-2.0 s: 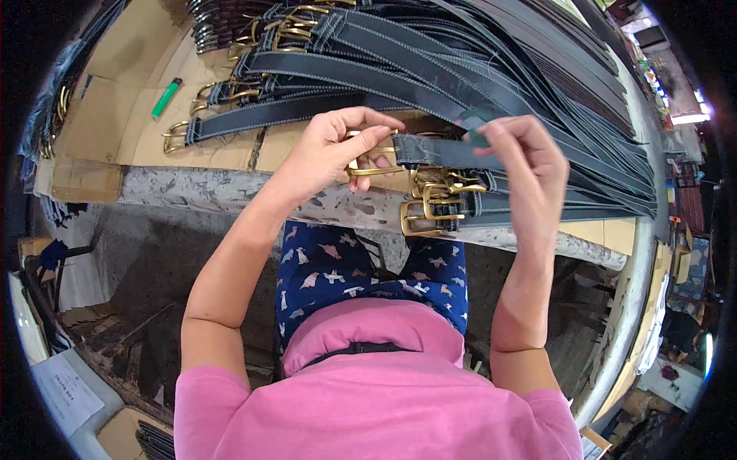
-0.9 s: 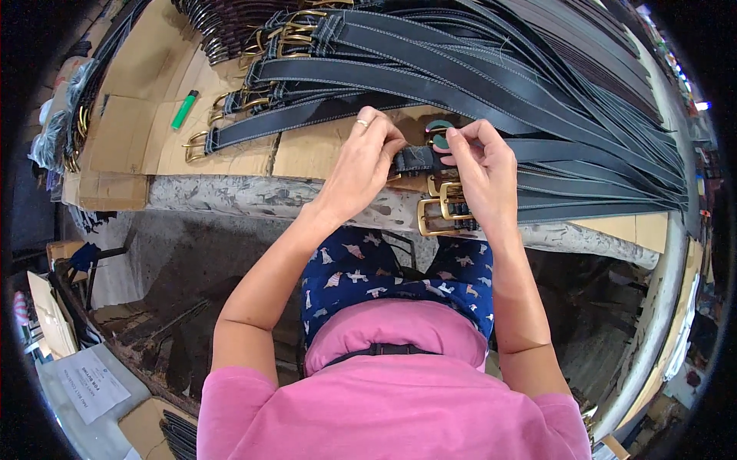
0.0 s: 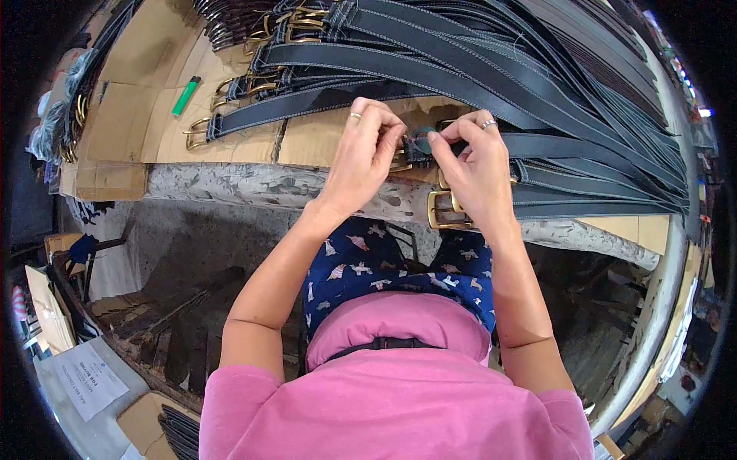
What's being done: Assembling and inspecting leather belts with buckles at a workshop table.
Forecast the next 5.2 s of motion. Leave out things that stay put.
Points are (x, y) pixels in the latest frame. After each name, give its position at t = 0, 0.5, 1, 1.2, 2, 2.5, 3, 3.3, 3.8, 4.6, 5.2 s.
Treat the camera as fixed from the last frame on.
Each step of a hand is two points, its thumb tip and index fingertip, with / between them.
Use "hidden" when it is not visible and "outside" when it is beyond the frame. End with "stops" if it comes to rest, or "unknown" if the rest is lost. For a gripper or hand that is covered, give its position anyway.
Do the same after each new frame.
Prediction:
green thread snips: (424, 141) (456, 153) (451, 158) (446, 158) (450, 130) (437, 137) (457, 135) (460, 138) (457, 139) (441, 156) (432, 160)
black belt with brass buckle: (530, 145) (553, 147) (546, 148) (543, 147) (554, 147) (550, 146) (552, 147) (556, 150) (553, 148) (542, 147) (547, 144)
left hand: (395, 132)/(394, 126) (419, 169)/(427, 147) (417, 162)/(414, 154) (417, 160)/(414, 154) (425, 149)/(409, 143) (416, 145)/(408, 142) (422, 155)/(409, 124) (420, 158)/(411, 141) (418, 174)/(424, 158) (397, 151)/(396, 152) (398, 146)/(396, 150)
right hand: (437, 136)/(448, 142) (470, 147)/(479, 152) (459, 160)/(470, 162) (456, 160)/(468, 163) (461, 130)/(470, 138) (447, 136)/(457, 139) (468, 132)/(476, 140) (470, 134)/(477, 142) (467, 137)/(474, 144) (454, 152)/(464, 156) (439, 160)/(450, 161)

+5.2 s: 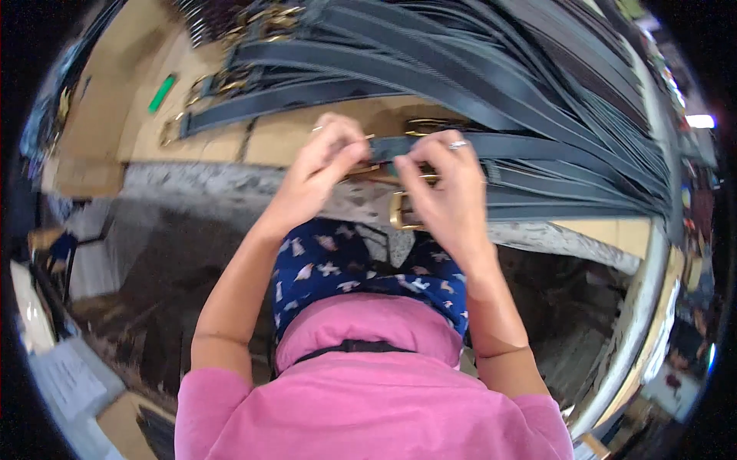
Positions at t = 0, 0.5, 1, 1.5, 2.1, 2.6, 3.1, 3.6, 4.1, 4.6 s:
green thread snips: (396, 164) (479, 162) (569, 176) (636, 183) (608, 209) (596, 187) (570, 133) (342, 100) (316, 70) (379, 120)
black belt with brass buckle: (512, 146) (548, 163) (574, 186) (565, 174) (567, 173) (567, 173) hidden hidden hidden hidden
black belt with brass buckle: (472, 67) (472, 67) (472, 67) (472, 67) (472, 67) (484, 92) (471, 89) (473, 84) (483, 80) (506, 111)
left hand: (362, 150)/(360, 154) (364, 171)/(370, 134) (330, 175)/(344, 142) (486, 171)/(498, 132) (326, 77)/(336, 31) (314, 35)/outside (279, 75)/(287, 28) (322, 35)/(310, 31) (322, 41)/(309, 28) (295, 35)/(281, 31)
right hand: (403, 164)/(415, 165) (494, 168)/(483, 167) (578, 185)/(571, 181) (640, 181)/(636, 179) (613, 221)/(605, 206) (602, 191)/(589, 180) (586, 140)/(573, 125) (363, 97)/(358, 105) (321, 61)/(319, 71) (395, 118)/(389, 131)

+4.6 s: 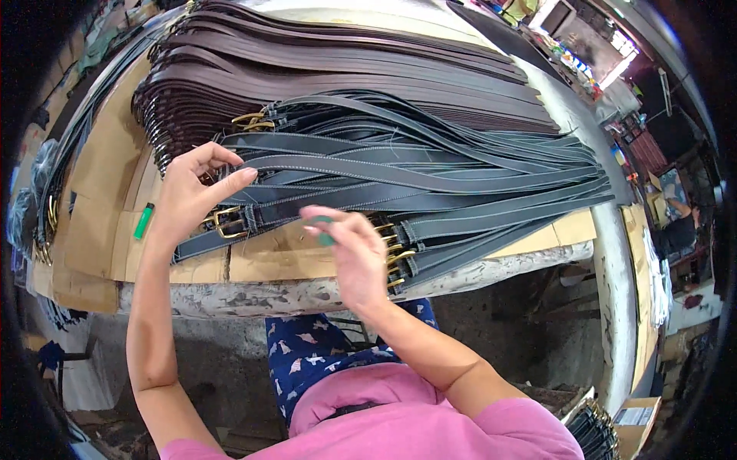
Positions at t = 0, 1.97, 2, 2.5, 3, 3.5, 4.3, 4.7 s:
green thread snips: (324, 230) (509, 267) (512, 271) (530, 278) (530, 273) (528, 277) (423, 236) (370, 242)
black belt with brass buckle: (426, 182) (462, 209) (471, 214) (476, 229) (480, 226) (480, 226) (480, 226) (460, 229)
left hand: (250, 174)/(238, 169) (345, 271)/(336, 241) (347, 272)/(337, 243) (324, 273)/(316, 246) (295, 255)/(291, 241) (272, 257)/(270, 245) (319, 241)/(324, 230) (342, 241)/(341, 235)
right hand: (334, 226)/(332, 236) (520, 256)/(524, 260) (519, 262)/(522, 265) (527, 273)/(529, 275) (529, 268)/(531, 272) (528, 267)/(532, 273) (429, 235)/(431, 239) (375, 239)/(383, 245)

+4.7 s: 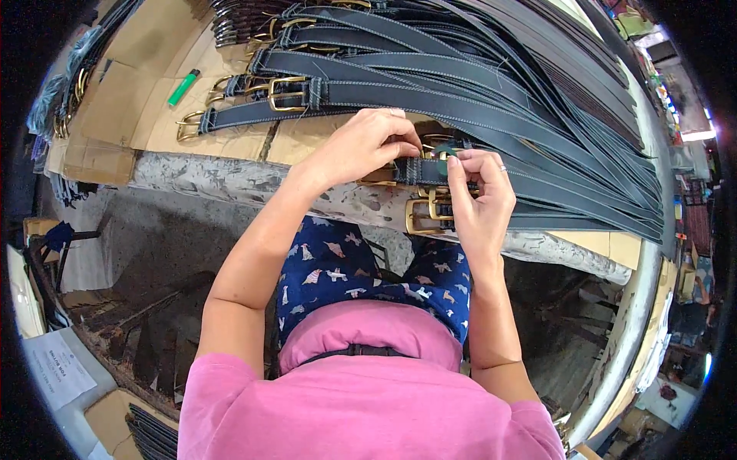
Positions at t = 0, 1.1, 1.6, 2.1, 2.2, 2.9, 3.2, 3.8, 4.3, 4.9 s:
green thread snips: (447, 162) (432, 167) (446, 162) (425, 180) (420, 183) (417, 188) (435, 178) (447, 189) (428, 192) (428, 192)
left hand: (414, 151)/(413, 145) (415, 160)/(406, 151) (381, 164)/(379, 145) (395, 182)/(389, 178) (395, 182)/(388, 178) (395, 178)/(388, 174) (379, 167)/(378, 160) (398, 180)/(409, 172) (392, 184)/(407, 173) unknown
right hand: (453, 161)/(460, 170) (437, 166)/(449, 174) (453, 169)/(461, 175) (430, 182)/(440, 186) (425, 185)/(437, 188) (420, 186)/(433, 190) (439, 183)/(450, 188) (452, 188)/(462, 196) (436, 192)/(447, 199) unknown

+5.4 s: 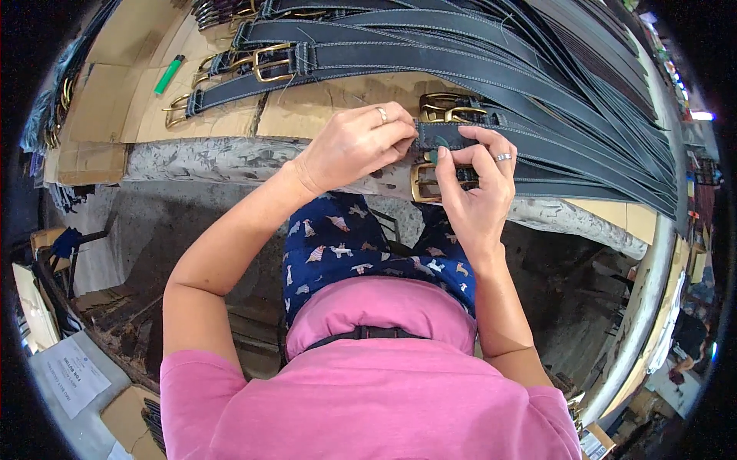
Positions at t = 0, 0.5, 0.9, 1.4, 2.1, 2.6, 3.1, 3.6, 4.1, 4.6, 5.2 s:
green thread snips: (434, 156) (418, 124) (419, 124) (418, 125) (563, 115) (459, 117) (451, 114) (415, 120) (434, 110) (444, 116) (432, 123)
black belt with brass buckle: (538, 148) (530, 153) (528, 153) (528, 152) (547, 125) (547, 155) (540, 155) (525, 148) (535, 148) (545, 153) (537, 150)
left hand: (401, 146)/(411, 133) (391, 125)/(390, 119) (397, 127)/(392, 120) (397, 125)/(393, 117) (409, 96)/(421, 90) (385, 117)/(391, 110) (395, 126)/(406, 114) (389, 116)/(389, 112) (379, 119)/(380, 108) (403, 143)/(403, 139) (403, 137)/(398, 137)
right hand: (444, 155)/(458, 163) (424, 121)/(439, 127) (426, 117)/(438, 126) (427, 117)/(440, 125) (570, 123)/(567, 128) (469, 116)/(468, 120) (461, 115)/(463, 122) (424, 120)/(439, 129) (446, 116)/(456, 122) (454, 121)/(463, 129) (443, 123)/(456, 131)

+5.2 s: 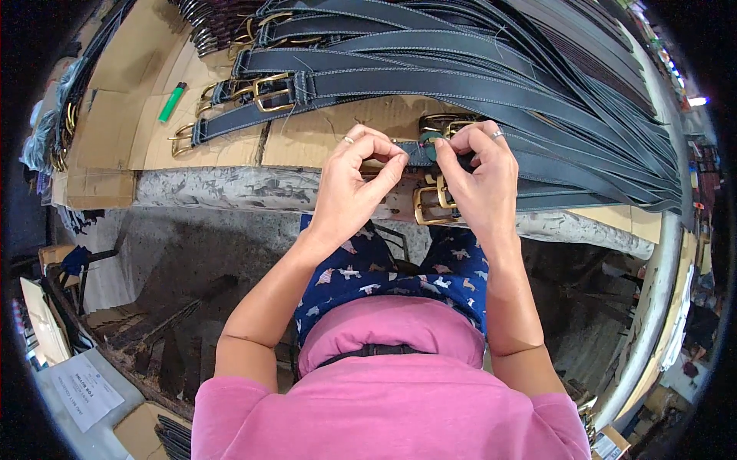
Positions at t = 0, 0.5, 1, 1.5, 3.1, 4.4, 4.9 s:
green thread snips: (431, 145) (424, 167) (418, 171) (456, 149) (616, 180) (654, 228) (641, 209)
black belt with brass buckle: (536, 164) (525, 166) (524, 163) (545, 165) (594, 204) (564, 188) (588, 199)
left hand: (403, 161)/(398, 160) (382, 161)/(385, 159) (381, 156)/(384, 153) (403, 160)/(412, 148) (362, 229)/(367, 199) (461, 214)/(488, 191) (447, 185)/(455, 144)
right hand: (442, 144)/(455, 151) (433, 163)/(444, 166) (427, 169)/(438, 170) (467, 152)/(474, 157) (621, 180)/(615, 176) (650, 235)/(648, 227) (647, 207)/(643, 201)

